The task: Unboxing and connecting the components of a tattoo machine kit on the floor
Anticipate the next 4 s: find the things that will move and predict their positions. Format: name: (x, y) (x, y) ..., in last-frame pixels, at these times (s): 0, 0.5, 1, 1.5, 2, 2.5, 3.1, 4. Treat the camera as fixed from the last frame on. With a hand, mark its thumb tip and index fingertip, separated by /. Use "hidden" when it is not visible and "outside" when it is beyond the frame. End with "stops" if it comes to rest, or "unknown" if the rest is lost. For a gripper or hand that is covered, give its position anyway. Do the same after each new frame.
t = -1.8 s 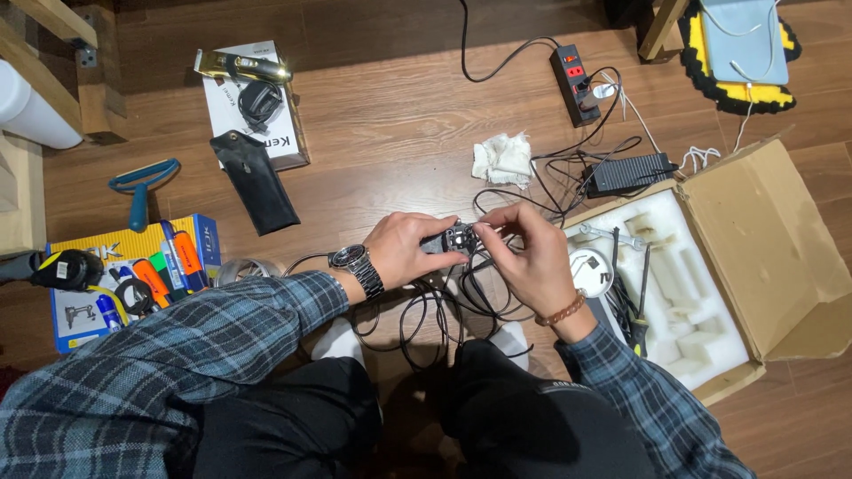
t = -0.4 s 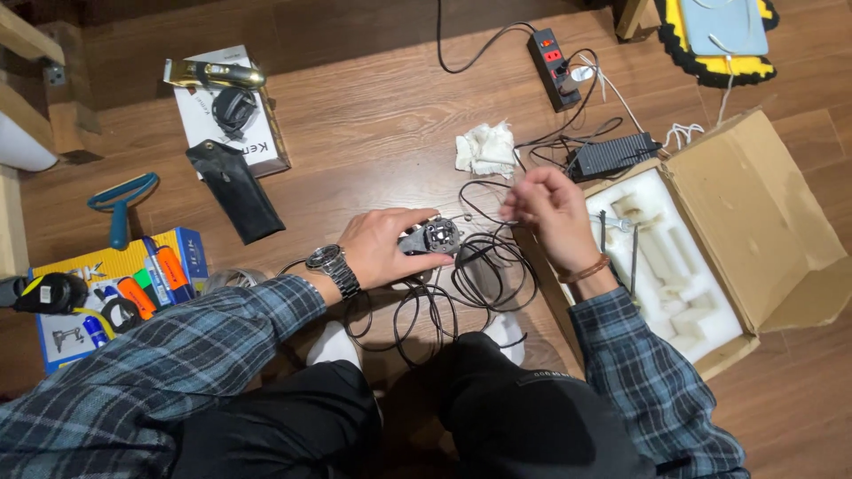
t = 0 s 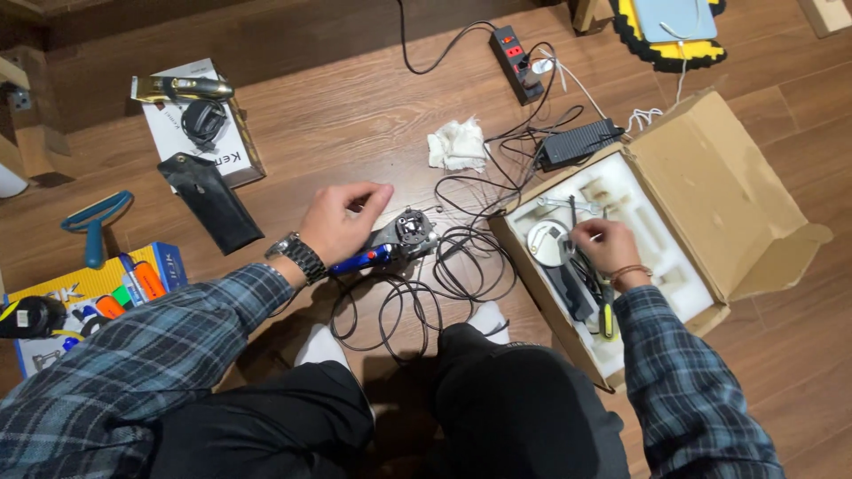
left hand: (386, 193)/(391, 193) (383, 188)/(388, 188) (393, 200)/(398, 198) (385, 207)/(401, 197) (389, 211)/(402, 197) (390, 208)/(399, 197) (393, 221)/(400, 209) (390, 226)/(400, 214)
right hand: (572, 235)/(575, 230) (560, 249)/(560, 242) (476, 197)/(468, 179) (409, 225)/(407, 218) (425, 217)/(405, 189) (416, 177)/(407, 160) (403, 208)/(387, 188) (398, 227)/(391, 223)

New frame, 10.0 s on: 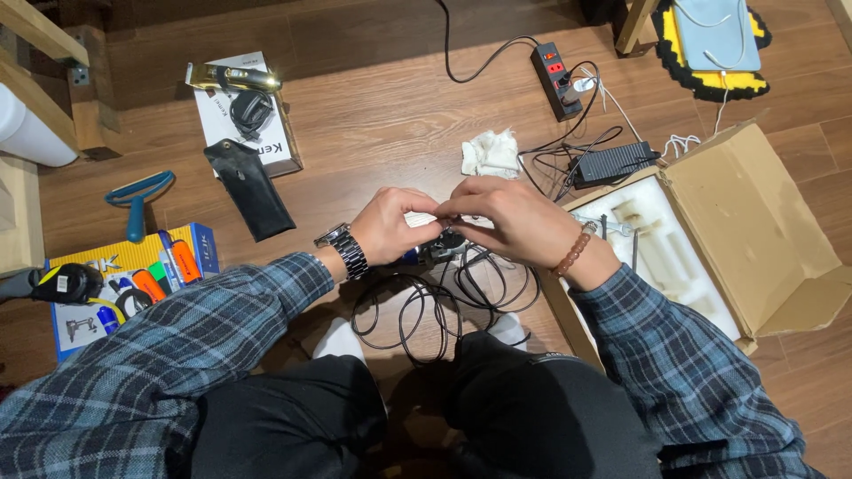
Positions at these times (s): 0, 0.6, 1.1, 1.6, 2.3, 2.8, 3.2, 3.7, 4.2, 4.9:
left hand: (437, 227)/(447, 221) (443, 228)/(447, 215) (435, 225)/(442, 218) (443, 248)/(442, 218) (454, 257)/(453, 221) stops
right hand: (460, 226)/(447, 221) (462, 221)/(455, 226) (462, 228)/(448, 226) (456, 227)/(448, 225) (449, 237)/(441, 223) (445, 236)/(448, 228) (441, 234)/(448, 225) (445, 230)/(444, 220) (454, 233)/(443, 229) (478, 212)/(473, 207)

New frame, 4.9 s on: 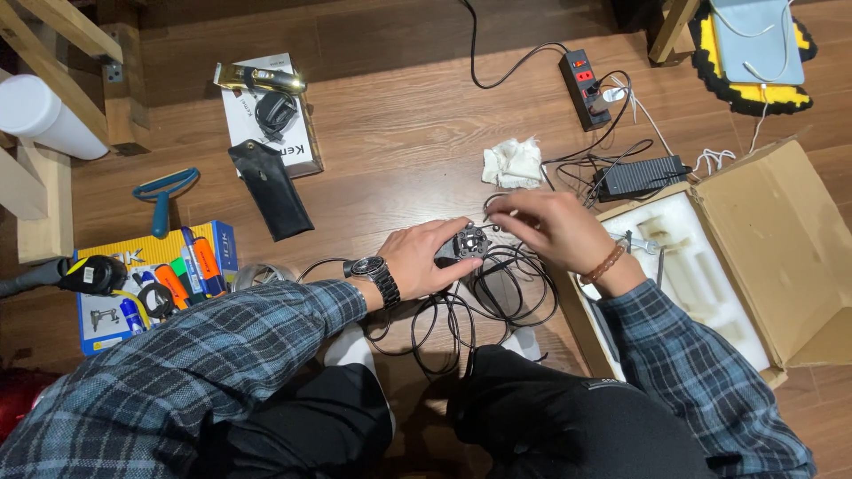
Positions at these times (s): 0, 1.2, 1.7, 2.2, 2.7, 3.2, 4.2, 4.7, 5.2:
right hand: (497, 217)/(492, 212) (510, 230)/(490, 229) (509, 216)/(492, 224) (496, 220)/(494, 228) (490, 223)/(497, 230) (490, 223)/(490, 224) (511, 222)/(494, 222) (497, 211)/(474, 217) (490, 209)/(476, 223)

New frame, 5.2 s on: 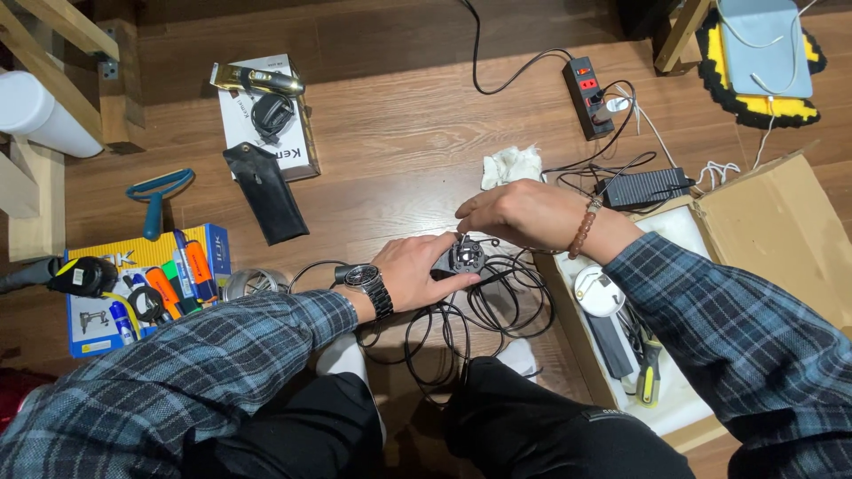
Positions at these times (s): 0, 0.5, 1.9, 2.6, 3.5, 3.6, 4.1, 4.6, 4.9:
left hand: (472, 279)/(453, 247) (471, 279)/(448, 255) (472, 280)/(446, 260) (472, 280)/(448, 258) (469, 284)/(440, 266) (470, 284)/(441, 267) (469, 283)/(445, 265) (471, 279)/(438, 270) (472, 281)/(439, 270)
right hand: (485, 221)/(470, 235) (470, 222)/(458, 235) (448, 227)/(441, 216) (443, 231)/(435, 221) (439, 241)/(425, 232) (439, 241)/(425, 232) (438, 241)/(421, 236) (438, 234)/(430, 234) (438, 238)/(431, 235)

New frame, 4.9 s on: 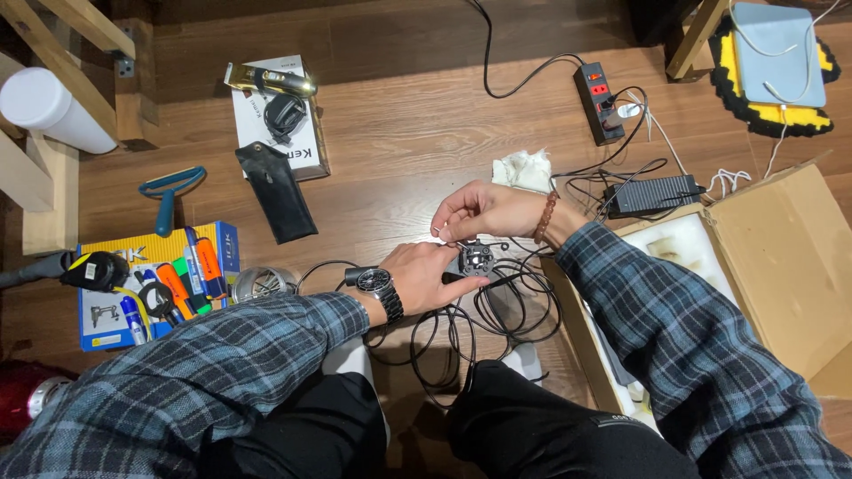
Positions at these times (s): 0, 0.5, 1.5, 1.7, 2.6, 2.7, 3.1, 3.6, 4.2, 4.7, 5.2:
small silver hex key: (455, 242) (445, 237) (447, 235) (449, 238) (456, 230) (456, 229) (459, 232) (462, 233) (459, 238) (546, 197) (619, 280)
left hand: (480, 284)/(446, 272) (477, 285)/(448, 268) (478, 282)/(444, 270) (477, 283)/(443, 273) (476, 284)/(449, 264) (477, 281)/(450, 265) (476, 283)/(451, 260) (476, 283)/(452, 261) (478, 285)/(450, 264) (481, 287)/(480, 234) (472, 281)/(482, 233)
right hand: (446, 239)/(439, 236) (461, 246)/(431, 229) (428, 215)/(435, 233) (427, 219)/(438, 234) (440, 184)/(446, 220) (440, 183)/(445, 221) (444, 181)/(447, 226) (445, 180)/(449, 227) (449, 232)/(444, 241) (562, 196)/(552, 187) (616, 285)/(620, 281)

